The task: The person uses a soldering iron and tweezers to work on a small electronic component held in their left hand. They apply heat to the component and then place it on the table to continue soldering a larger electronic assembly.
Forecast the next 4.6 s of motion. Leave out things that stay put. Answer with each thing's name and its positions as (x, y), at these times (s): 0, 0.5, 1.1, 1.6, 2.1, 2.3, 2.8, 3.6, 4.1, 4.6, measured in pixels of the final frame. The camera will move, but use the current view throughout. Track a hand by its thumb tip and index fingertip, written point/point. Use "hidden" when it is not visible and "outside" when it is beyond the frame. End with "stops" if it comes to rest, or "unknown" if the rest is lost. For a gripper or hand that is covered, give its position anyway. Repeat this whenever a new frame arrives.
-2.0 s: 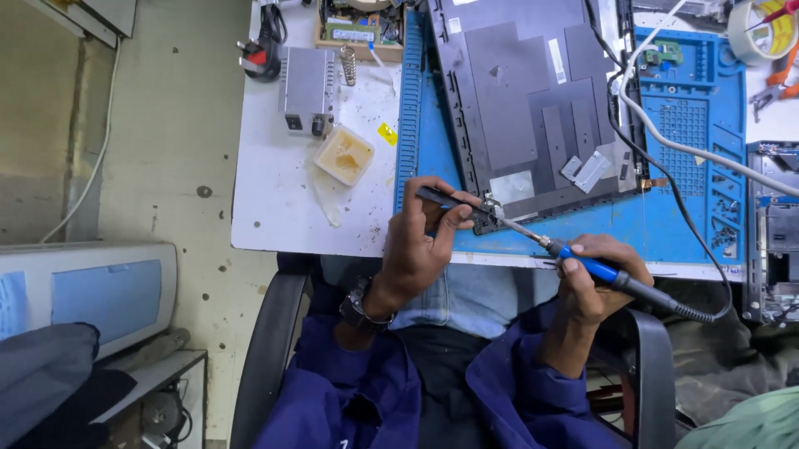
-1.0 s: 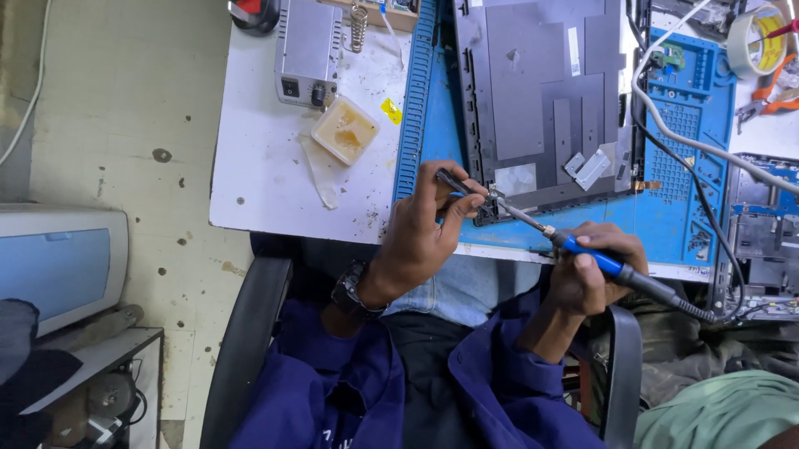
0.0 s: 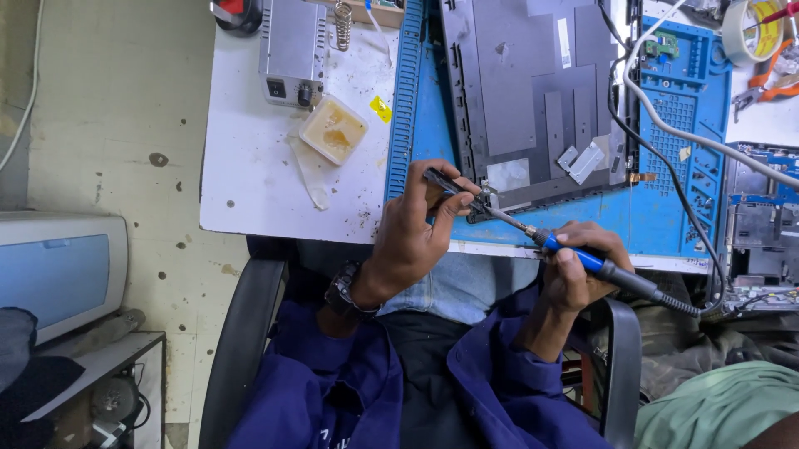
blue-handled soldering iron: (589, 262) (586, 262) (586, 263) (593, 262) (605, 240) (601, 232) (601, 233) (602, 253) (596, 252) (596, 252)
long black plastic strip: (452, 188) (451, 188) (451, 188) (449, 189) (434, 192) (432, 194) (437, 195) (427, 195) stops
left hand: (469, 194)/(458, 175) (466, 194)/(457, 175) (467, 195)/(458, 175) (465, 194)/(456, 176) (449, 195)/(435, 179) (449, 200)/(435, 182) (449, 200)/(438, 182) (440, 201)/(425, 187) stops
right hand: (566, 248)/(566, 244) (561, 249)/(564, 244) (562, 247)/(562, 243) (566, 245)/(568, 241) (581, 226)/(581, 226) (581, 218)/(581, 219) (582, 219)/(580, 219) (573, 231)/(578, 232) (571, 230)/(572, 232) (567, 229)/(571, 233)

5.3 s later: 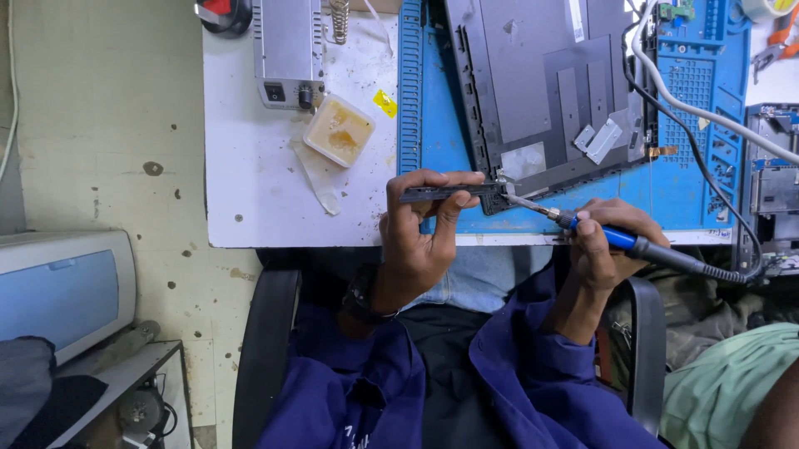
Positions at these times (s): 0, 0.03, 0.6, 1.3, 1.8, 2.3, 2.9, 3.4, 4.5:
right hand: (583, 215)/(592, 220) (585, 215)/(593, 219) (579, 226)/(583, 225) (584, 223)/(584, 226) (578, 227)/(579, 228) (585, 230)/(586, 229) (585, 229)/(586, 230) (583, 228)/(584, 228) (572, 225)/(574, 228)

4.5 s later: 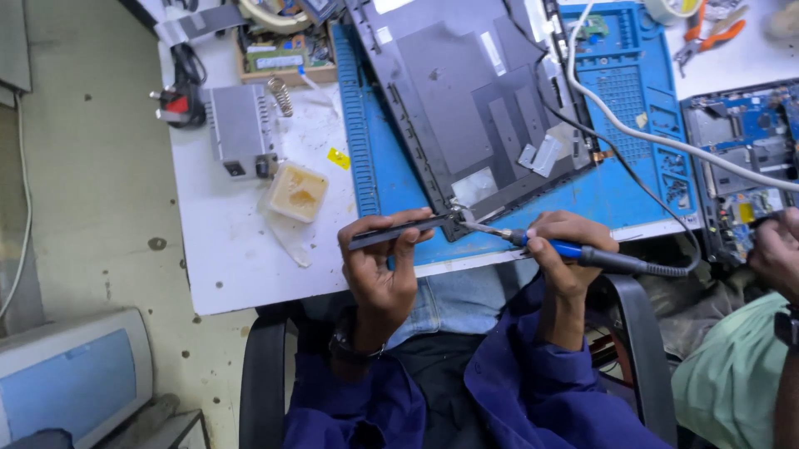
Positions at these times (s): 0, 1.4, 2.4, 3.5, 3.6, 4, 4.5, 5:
blue-handled soldering iron: (564, 249) (562, 245) (564, 247) (570, 248) (568, 247) (570, 249) (583, 245) (581, 245)
long black plastic strip: (399, 231) (407, 233) (402, 243) (399, 244) (400, 244) stops
left hand: (413, 230)/(391, 221) (420, 234)/(398, 225) (420, 240)/(400, 237) (422, 246)/(397, 239) (423, 246)/(398, 239) (423, 242)/(399, 236) (425, 248)/(394, 241) (422, 248)/(392, 241)
right hand: (527, 238)/(531, 240) (525, 234)/(530, 239) (530, 233)/(536, 235) (541, 235)/(544, 234) (539, 237)/(541, 234) (536, 238)/(539, 238) (553, 234)/(554, 232) (551, 235)/(552, 235)

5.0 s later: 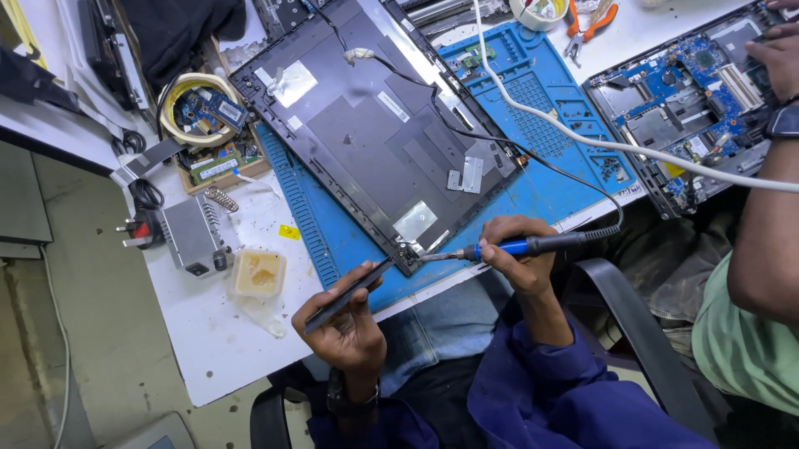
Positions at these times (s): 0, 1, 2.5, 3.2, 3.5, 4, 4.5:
long black plastic strip: (347, 296) (349, 301) (343, 312) stops
left hand: (364, 293)/(334, 295) (366, 297)/(337, 302) (357, 309)/(327, 315) (357, 312)/(324, 319) (361, 307)/(330, 313) (364, 309)/(332, 318) (357, 304)/(327, 314)
right hand: (483, 247)/(485, 246) (487, 238)/(490, 239) (494, 239)/(490, 232) (489, 239)/(487, 231) (489, 241)/(495, 229) (479, 254)/(480, 247) (477, 257)/(476, 252)

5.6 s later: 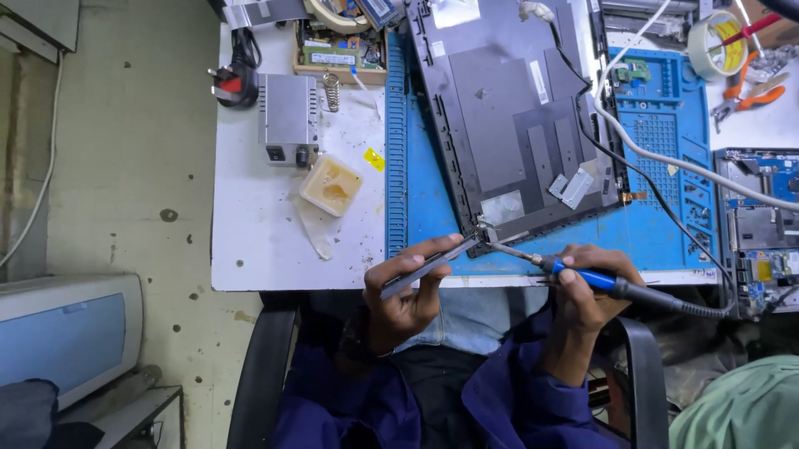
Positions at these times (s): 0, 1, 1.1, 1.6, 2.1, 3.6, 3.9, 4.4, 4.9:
right hand: (565, 269)/(571, 264) (575, 256)/(573, 262) (579, 259)/(575, 263) (572, 267)/(568, 266) (566, 274)/(563, 269) (579, 274)/(578, 272) (568, 276)/(564, 272) stops

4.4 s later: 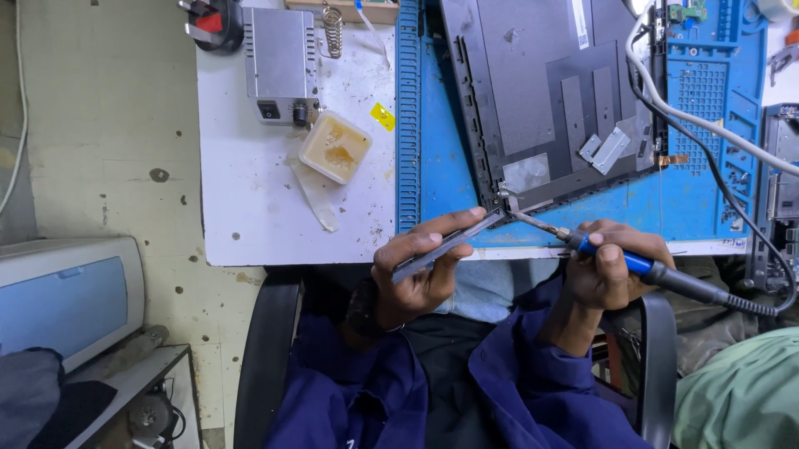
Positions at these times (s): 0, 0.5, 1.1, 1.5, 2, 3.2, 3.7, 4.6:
right hand: (609, 245)/(608, 245) (602, 247)/(602, 245) (607, 244)/(602, 241) (606, 246)/(606, 244) (604, 243)/(602, 241) (601, 245)/(597, 240) (596, 245)/(593, 236) (602, 244)/(601, 242)

